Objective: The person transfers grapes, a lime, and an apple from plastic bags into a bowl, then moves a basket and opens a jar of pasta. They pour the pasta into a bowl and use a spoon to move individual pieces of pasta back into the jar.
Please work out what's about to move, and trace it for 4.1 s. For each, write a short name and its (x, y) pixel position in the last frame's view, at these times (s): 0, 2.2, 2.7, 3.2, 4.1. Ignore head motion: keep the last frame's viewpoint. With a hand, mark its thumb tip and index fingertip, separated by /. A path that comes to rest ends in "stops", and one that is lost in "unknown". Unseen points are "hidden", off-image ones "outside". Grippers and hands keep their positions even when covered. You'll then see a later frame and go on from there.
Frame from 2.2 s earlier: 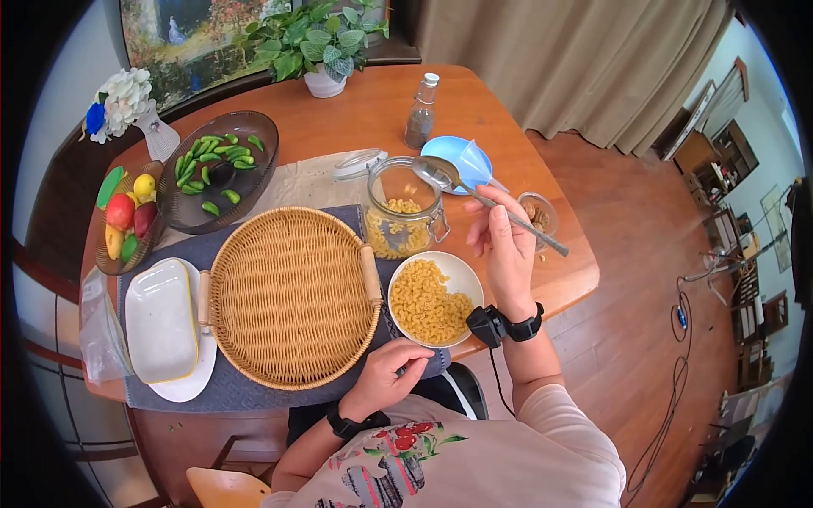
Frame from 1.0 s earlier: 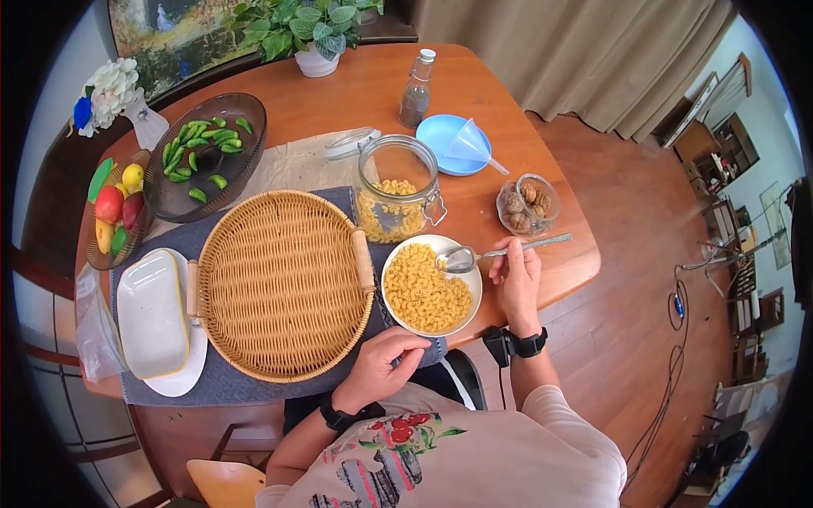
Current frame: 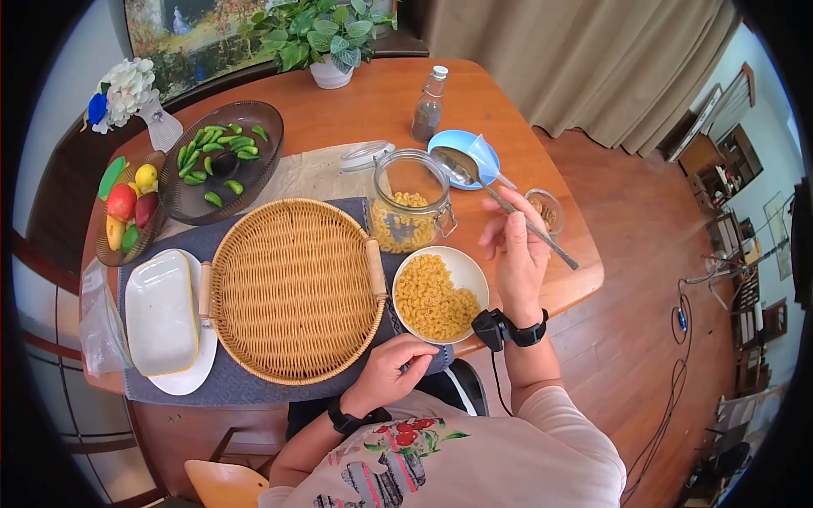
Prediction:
metal spoon: (504, 203) (503, 203) (524, 247) (500, 256) (524, 256)
right hand: (517, 214)/(501, 190) (521, 212)/(501, 193) (550, 238)/(524, 237) (507, 248)/(490, 254) (552, 243)/(530, 248)

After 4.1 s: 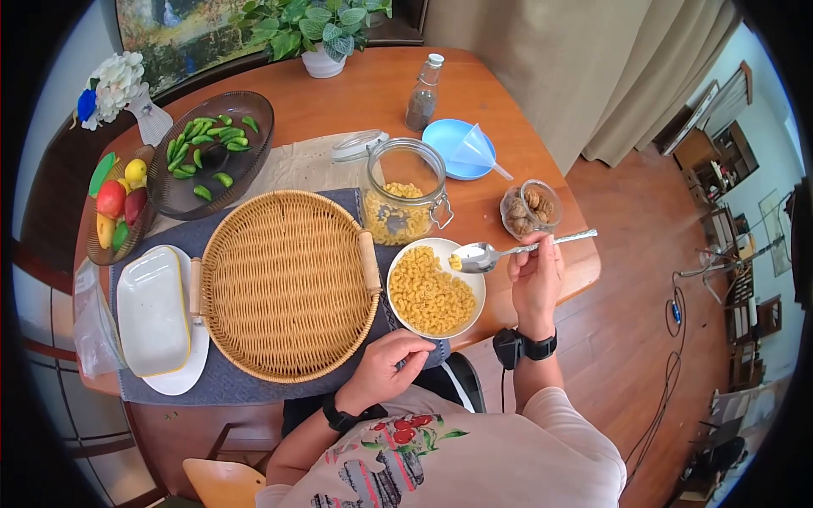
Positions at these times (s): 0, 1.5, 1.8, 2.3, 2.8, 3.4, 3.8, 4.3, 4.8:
metal spoon: (522, 249) (505, 262) (509, 259) (512, 259) (502, 263) (510, 262) (533, 227) (512, 194) (534, 277)
right hand: (551, 235)/(528, 240) (516, 252)/(497, 257) (525, 249)/(503, 255) (532, 250)/(510, 254) (516, 255)/(497, 257) (530, 254)/(510, 257) (560, 221)/(536, 220) (532, 199)/(507, 183) (569, 283)/(539, 264)

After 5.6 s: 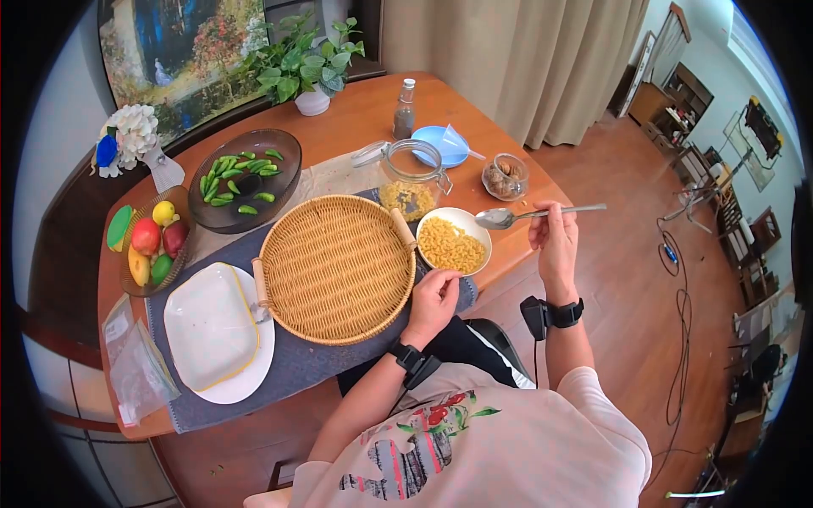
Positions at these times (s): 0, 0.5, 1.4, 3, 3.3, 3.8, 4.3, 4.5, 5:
metal spoon: (539, 213) (523, 212) (513, 214) (487, 147) (514, 188) (498, 213) (503, 214) (506, 208) (483, 156)
right hand: (557, 205)/(537, 206) (533, 202)/(519, 210) (512, 211)/(504, 215) (496, 144)/(479, 143) (525, 180)/(510, 183) (505, 205)/(492, 212) (514, 205)/(501, 210) (519, 198)/(507, 203) (497, 155)/(480, 148)

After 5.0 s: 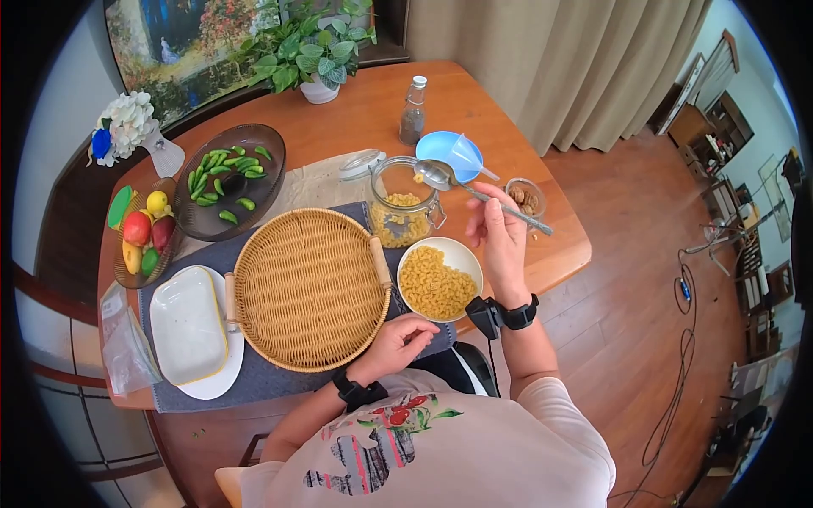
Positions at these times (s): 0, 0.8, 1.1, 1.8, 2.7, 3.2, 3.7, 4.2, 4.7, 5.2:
metal spoon: (483, 198) (495, 252) (496, 253) (501, 254) (501, 215) (498, 254) (497, 254) (500, 253) (498, 209) (511, 236)
right hand: (499, 200)/(481, 186) (504, 244)/(488, 248) (502, 246)/(485, 250) (515, 246)/(499, 248) (513, 223)/(496, 207) (504, 249)/(489, 250) (508, 247)/(491, 248) (520, 245)/(502, 247) (517, 212)/(497, 204) (532, 233)/(510, 229)

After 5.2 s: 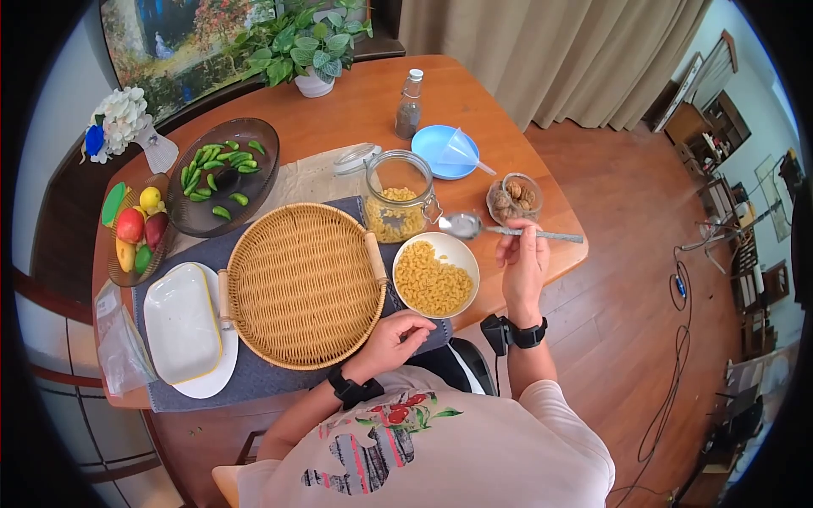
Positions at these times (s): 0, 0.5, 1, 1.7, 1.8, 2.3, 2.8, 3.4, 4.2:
metal spoon: (509, 231) (494, 251) (494, 251) (470, 209) (474, 212) (499, 249) (488, 250) (492, 249) (484, 207)
right hand: (530, 228)/(508, 224) (502, 244)/(486, 246) (508, 244)/(491, 246) (483, 219)/(470, 198) (487, 223)/(474, 203) (513, 242)/(495, 243) (499, 242)/(481, 245) (504, 241)/(487, 244) (508, 215)/(488, 201)

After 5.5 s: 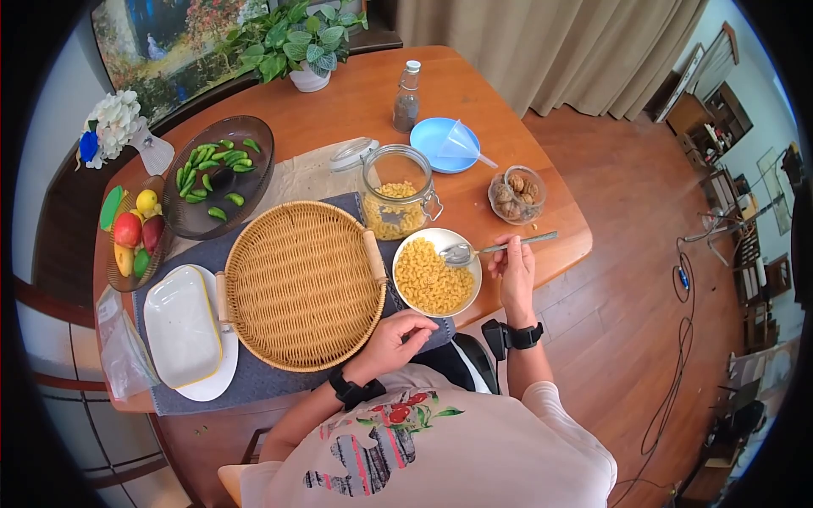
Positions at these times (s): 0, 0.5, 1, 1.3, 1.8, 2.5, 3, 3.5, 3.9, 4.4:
metal spoon: (499, 246) (498, 246) (502, 246) (511, 223) (489, 204) (490, 245) (496, 246) (503, 211) (494, 216) (496, 248)
right hand: (516, 237)/(496, 242) (515, 237)/(495, 241) (526, 237)/(504, 239) (541, 219)/(516, 216) (510, 215)/(492, 199) (504, 236)/(486, 241) (514, 236)/(496, 241) (530, 214)/(507, 206) (516, 226)/(498, 214) (514, 240)/(497, 242)

